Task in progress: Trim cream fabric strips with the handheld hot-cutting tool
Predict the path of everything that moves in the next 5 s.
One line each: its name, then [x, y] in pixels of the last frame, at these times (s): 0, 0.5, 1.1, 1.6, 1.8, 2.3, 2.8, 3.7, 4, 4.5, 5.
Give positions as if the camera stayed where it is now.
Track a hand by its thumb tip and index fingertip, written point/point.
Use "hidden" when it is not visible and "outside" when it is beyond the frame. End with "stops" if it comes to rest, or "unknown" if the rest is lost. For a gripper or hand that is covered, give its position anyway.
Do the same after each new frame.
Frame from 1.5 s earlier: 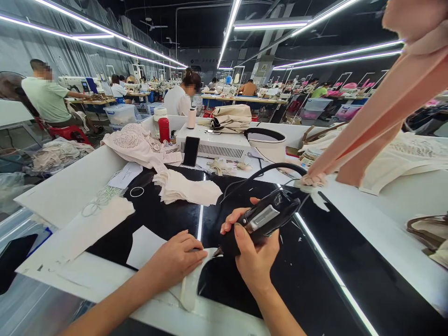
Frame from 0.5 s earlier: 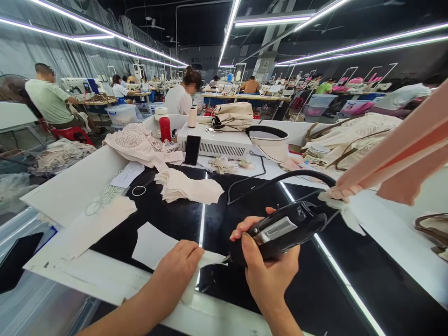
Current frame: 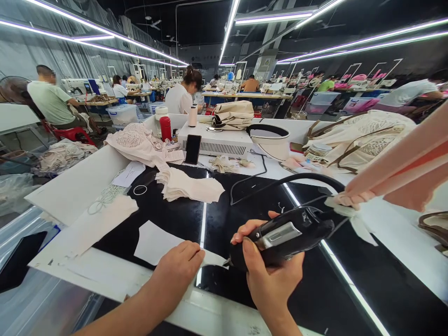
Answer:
black handheld hot-cutting tool: [281, 238] [283, 233] [256, 215] [249, 215] [253, 222] [249, 219] [240, 214] [291, 244] [286, 245] stops
cream fabric piece: [172, 249] [173, 250] [176, 250] [176, 248] [177, 247] [177, 246] [177, 245] [185, 251] stops
left hand: [191, 255]/[204, 257] [221, 291]/[215, 259] [221, 288]/[214, 260] [214, 290]/[212, 262] [206, 286]/[206, 261] [201, 284]/[205, 264] [203, 284]/[206, 265] [192, 257]/[199, 246] [191, 258]/[199, 246] [198, 269]/[204, 266] [205, 278]/[212, 273]
right hand: [240, 231]/[268, 215] [241, 230]/[268, 211] [226, 215]/[246, 198] [219, 215]/[238, 203] [219, 222]/[243, 205] [217, 220]/[239, 201] [211, 216]/[231, 197] [250, 242]/[268, 218] [245, 242]/[262, 219] stops

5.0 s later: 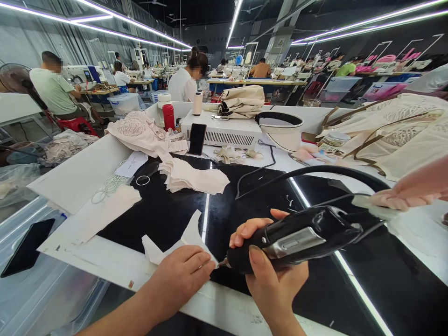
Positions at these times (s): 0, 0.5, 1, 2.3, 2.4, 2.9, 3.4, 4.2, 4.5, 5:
black handheld hot-cutting tool: [297, 242] [296, 239] [282, 221] [274, 221] [274, 222] [255, 214] [250, 209] [247, 212] [246, 214] [249, 211]
cream fabric piece: [189, 242] [188, 240] [188, 240] [193, 249] [193, 249] [192, 251] [193, 250] [190, 262] stops
left hand: [208, 268]/[215, 263] [207, 268]/[214, 262] [203, 264]/[213, 261] [207, 280]/[210, 258] [203, 275]/[209, 258] [200, 271]/[208, 258] [198, 268]/[207, 257] [189, 244]/[197, 245] [185, 250]/[196, 247] [184, 255]/[196, 249]
right hand: [250, 237]/[270, 213] [249, 238]/[269, 213] [240, 223]/[260, 201] [231, 220]/[251, 200] [230, 222]/[250, 201] [220, 216]/[243, 195] [216, 211]/[237, 194] [215, 213]/[233, 204] [213, 216]/[233, 208] [215, 213]/[236, 196]

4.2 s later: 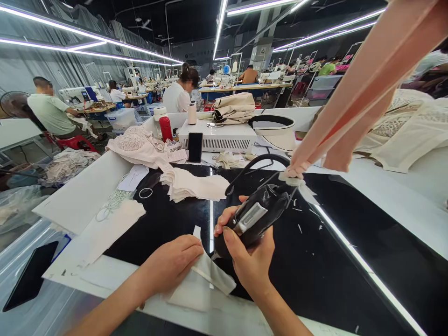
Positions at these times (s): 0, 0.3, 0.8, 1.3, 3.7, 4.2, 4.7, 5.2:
black handheld hot-cutting tool: [252, 217] [252, 218] [249, 215] [230, 207] [319, 205] stops
cream fabric piece: [201, 275] [200, 276] [199, 276] [199, 276] [186, 237] [184, 225] [196, 162] [197, 182]
left hand: [198, 256]/[206, 257] [195, 263]/[206, 258] [193, 268]/[206, 261] [195, 268]/[206, 261] [185, 228]/[178, 222] [174, 210]/[170, 209] [175, 165]/[176, 166] [171, 187]/[182, 187]
right hand: [221, 222]/[237, 210] [220, 224]/[238, 214] [221, 221]/[239, 202] [214, 215]/[231, 197] unknown

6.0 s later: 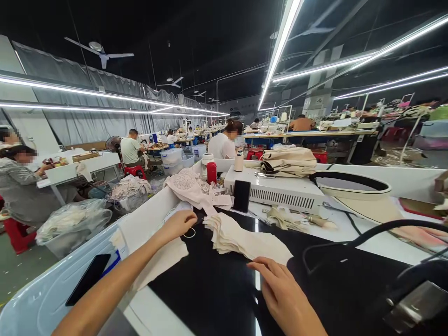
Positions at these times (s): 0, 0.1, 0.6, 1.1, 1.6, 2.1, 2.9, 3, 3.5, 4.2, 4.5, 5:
black handheld hot-cutting tool: [417, 303] [417, 303] [417, 303] [417, 303] [417, 303] [417, 303] [417, 303] [417, 303] [417, 303] [417, 303] [384, 293] [330, 274]
cream fabric piece: [163, 260] [163, 260] [162, 258] [162, 257] [206, 326] [223, 313] [211, 333] [214, 335] outside outside outside outside
left hand: [196, 220]/[198, 224] [179, 229]/[176, 232] [166, 246]/[164, 247] [170, 242]/[167, 246] [212, 303]/[206, 287] [230, 301]/[216, 292] [226, 297]/[217, 301] [228, 299]/[219, 305] [251, 310]/[248, 321] outside outside outside
right hand: [266, 277]/[246, 267] [259, 286]/[243, 280] unknown

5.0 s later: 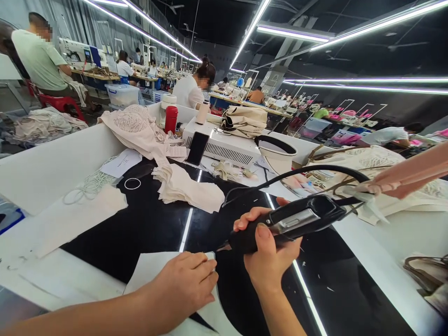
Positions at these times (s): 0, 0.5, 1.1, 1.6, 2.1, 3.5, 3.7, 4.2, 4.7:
black handheld hot-cutting tool: [288, 224] [288, 223] [288, 225] [306, 228] [300, 229] [296, 230] [287, 229] [302, 234] [368, 309]
cream fabric piece: [186, 289] [184, 290] [176, 292] [172, 287] [171, 287] [172, 289] [172, 289] [171, 289] [161, 263]
left hand: [218, 296]/[215, 274] [218, 294]/[215, 274] [214, 295]/[212, 275] [211, 291]/[211, 275] [212, 289]/[211, 273] [210, 284]/[209, 272] [212, 283]/[209, 273] [206, 282]/[207, 274] [183, 264]/[191, 255]
right hand: [256, 217]/[276, 200] [257, 220]/[272, 201] [250, 222]/[266, 204] [255, 223]/[269, 209] [250, 225]/[266, 208] [247, 225]/[264, 206] [243, 227]/[258, 209] [250, 227]/[266, 207] [282, 276]/[296, 242]

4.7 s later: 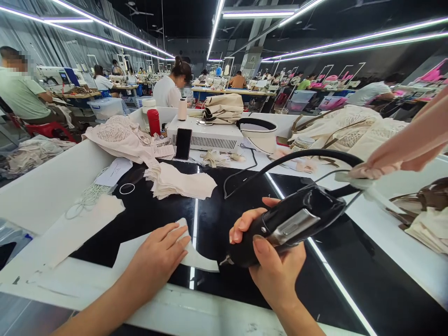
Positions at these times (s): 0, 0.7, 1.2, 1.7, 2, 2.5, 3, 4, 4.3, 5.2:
black handheld hot-cutting tool: [287, 226] [273, 224] [273, 221] [277, 219] [272, 221] [277, 227] [279, 232] [278, 219] [260, 214] [273, 220]
left hand: [185, 249]/[191, 240] [208, 266]/[209, 269] [203, 263]/[205, 268] [205, 265]/[210, 265] [207, 266]/[212, 264] [209, 269]/[212, 265] [202, 263]/[207, 263] [199, 257]/[201, 261] stops
right hand: [253, 230]/[265, 202] [238, 226]/[254, 204] [236, 226]/[253, 206] [239, 224]/[257, 200] [236, 225]/[253, 205] [241, 228]/[257, 206] [241, 234]/[259, 210] [243, 220]/[256, 198] [227, 215]/[242, 196] [240, 221]/[254, 201]

